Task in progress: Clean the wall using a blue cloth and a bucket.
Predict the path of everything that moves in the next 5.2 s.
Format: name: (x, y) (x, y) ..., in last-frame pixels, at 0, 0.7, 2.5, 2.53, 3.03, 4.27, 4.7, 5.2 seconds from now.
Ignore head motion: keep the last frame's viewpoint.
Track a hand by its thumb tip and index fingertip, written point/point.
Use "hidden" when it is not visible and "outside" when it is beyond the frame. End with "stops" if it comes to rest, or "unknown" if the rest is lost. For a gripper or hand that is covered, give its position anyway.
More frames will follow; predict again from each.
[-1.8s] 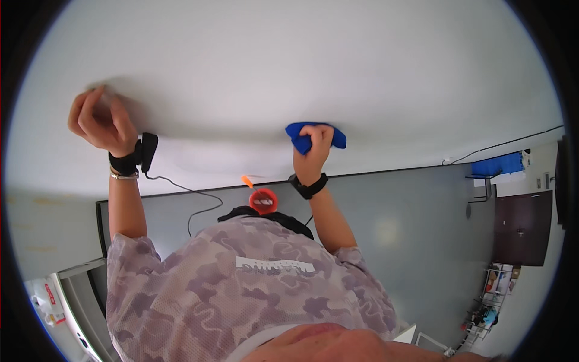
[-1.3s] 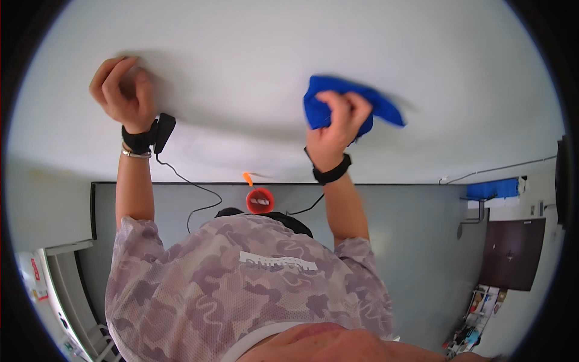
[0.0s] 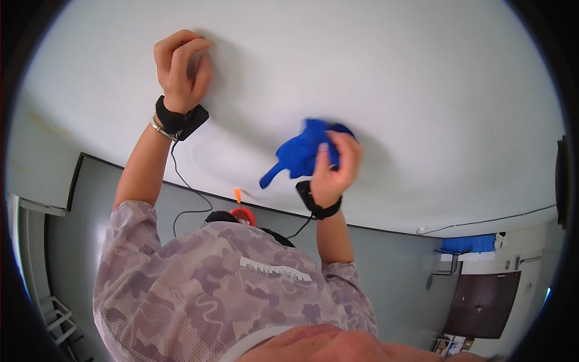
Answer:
blue cloth: (308, 149) (349, 165) (365, 140) (371, 137) (343, 98) (304, 120) (268, 154) (407, 153)
left hand: (198, 52)/(207, 38) (193, 52)/(199, 40) (192, 56)/(198, 42) (192, 57)/(199, 43) (193, 56)/(201, 43) (198, 59)/(205, 50) (197, 57)/(206, 47) (198, 56)/(207, 46)
right hand: (323, 145)/(331, 133) (378, 162)/(383, 157) (382, 140)/(393, 127) (398, 136)/(410, 125) (301, 100)/(304, 79) (280, 123)/(269, 102) (253, 162)/(248, 150) (438, 162)/(448, 155)

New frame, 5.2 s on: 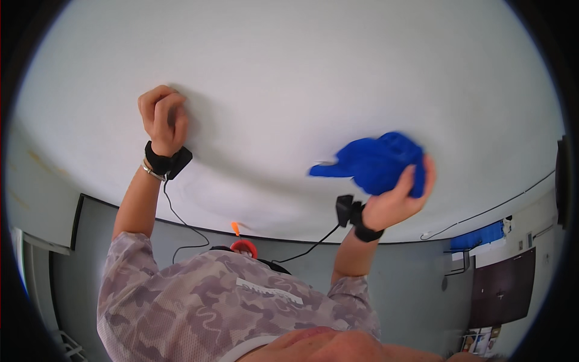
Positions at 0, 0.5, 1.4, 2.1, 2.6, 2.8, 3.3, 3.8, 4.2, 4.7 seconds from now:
blue cloth: (378, 163) (270, 183) (355, 182) (328, 245) (331, 235) (350, 222) (342, 143) (249, 193) (185, 191) (144, 25)
left hand: (176, 103)/(182, 94) (176, 104)/(181, 95) (175, 102)/(182, 93) (170, 103)/(175, 94) (170, 101)/(177, 93) (170, 102)/(176, 94) (176, 106)/(182, 96) (226, 198)/(223, 169) (178, 180)/(185, 174) (144, 35)/(146, 24)
right hand: (411, 164)/(420, 155) (256, 187)/(253, 186) (343, 179)/(345, 169) (350, 235)/(337, 234) (348, 241)/(351, 238) (367, 220)/(368, 211) (369, 124)/(381, 113) (253, 190)/(249, 183) (209, 213)/(206, 202) (237, 229)/(235, 220)

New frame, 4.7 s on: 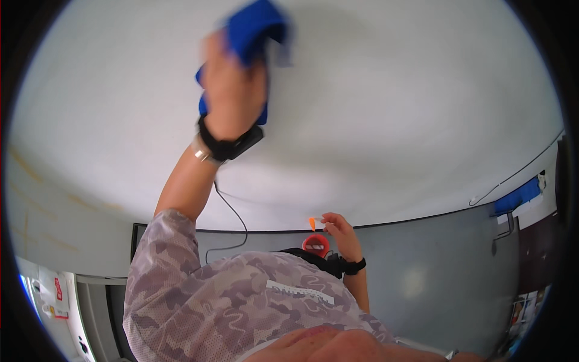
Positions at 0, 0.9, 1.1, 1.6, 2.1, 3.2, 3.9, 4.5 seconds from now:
blue cloth: (246, 45) (232, 54) (284, 125) (178, 65) (205, 132) (236, 173) (248, 226) (250, 239)
left hand: (247, 55)/(249, 43) (253, 30)/(266, 7) (328, 131)/(339, 127) (181, 62)/(181, 36) (214, 140)/(221, 135) (249, 176)/(256, 170) (238, 218)/(234, 213) (244, 232)/(238, 236)
right hand: (328, 222)/(324, 214) (351, 222)/(347, 217) (335, 221)/(332, 221) (343, 273)/(344, 275) (339, 256)/(338, 258) (351, 271)/(350, 269) (368, 225)/(368, 226) (340, 149)/(336, 147)

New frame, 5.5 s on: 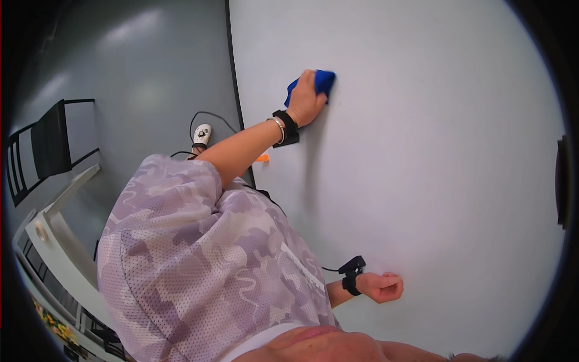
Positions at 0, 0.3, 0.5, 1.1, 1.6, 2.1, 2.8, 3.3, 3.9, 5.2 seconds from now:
blue cloth: (313, 85) (335, 136) (338, 127) (318, 136) (352, 161) (312, 88) (359, 130) (331, 119) (260, 111) (242, 29)
black chair with slatted back: (47, 145) (47, 145) (47, 145) (47, 145) (47, 145) (47, 145) (47, 145) (47, 145) (47, 145) (58, 149)
left hand: (323, 91)/(318, 75) (356, 146)/(357, 122) (353, 145)/(366, 130) (341, 138)/(330, 121) (365, 178)/(371, 167) (326, 89)/(320, 79) (357, 139)/(368, 142) (338, 117)/(351, 118) (271, 107)/(270, 113) (257, 19)/(258, 24)
right hand: (398, 278)/(396, 276) (397, 277)/(396, 274) (397, 276)/(395, 273) (394, 263)/(397, 259) (394, 271)/(393, 269) (398, 282)/(395, 279) (362, 255)/(369, 256) (230, 280)/(232, 281) (92, 174)/(91, 175) unknown

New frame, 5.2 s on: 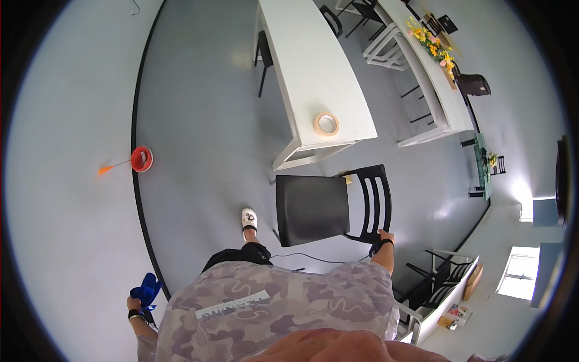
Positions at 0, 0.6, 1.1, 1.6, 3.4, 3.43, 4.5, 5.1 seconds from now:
blue cloth: (147, 291) (207, 334) (263, 343) (286, 342) outside outside (174, 337) (133, 324)
black chair with slatted back: (330, 208) (303, 202) (269, 191) (189, 245) (169, 291) stops
left hand: (137, 298)/(138, 294) (198, 335)/(195, 333) (260, 351)/(258, 349) (293, 349)/(290, 347) outside outside (179, 345)/(173, 343) (135, 324)/(129, 326)
right hand: (377, 229)/(388, 232) (345, 214)/(348, 217) (295, 162)/(297, 163) (192, 223)/(200, 227) (160, 306)/(168, 305) (147, 298)/(154, 297) (101, 270)/(103, 269) (133, 321)/(127, 320)

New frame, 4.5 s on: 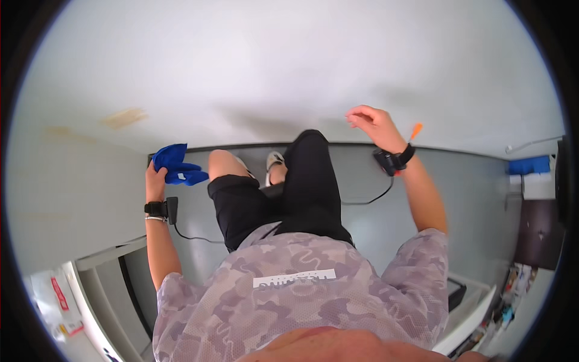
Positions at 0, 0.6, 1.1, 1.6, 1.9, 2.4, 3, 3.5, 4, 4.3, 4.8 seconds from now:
blue cloth: (177, 165) (242, 140) (345, 58) (354, 104) (334, 161) (287, 163) (321, 180) (338, 169) outside (350, 26) (374, 5)
left hand: (163, 170)/(166, 157) (238, 143)/(234, 123) (198, 181)/(199, 177) (243, 227)/(242, 225) (236, 226)/(237, 223) (249, 216)/(246, 214) (288, 209)/(290, 205) (278, 189)/(272, 188) (223, 177)/(222, 181) (208, 160)/(207, 165) outside
right hand: (353, 115)/(348, 114) (250, 149)/(250, 128) (369, 30)/(367, 42) (395, 52)/(390, 67) (320, 159)/(321, 152) (280, 206)/(278, 195) (315, 215)/(317, 211) (321, 146)/(336, 150) outside (368, 3)/outside outside

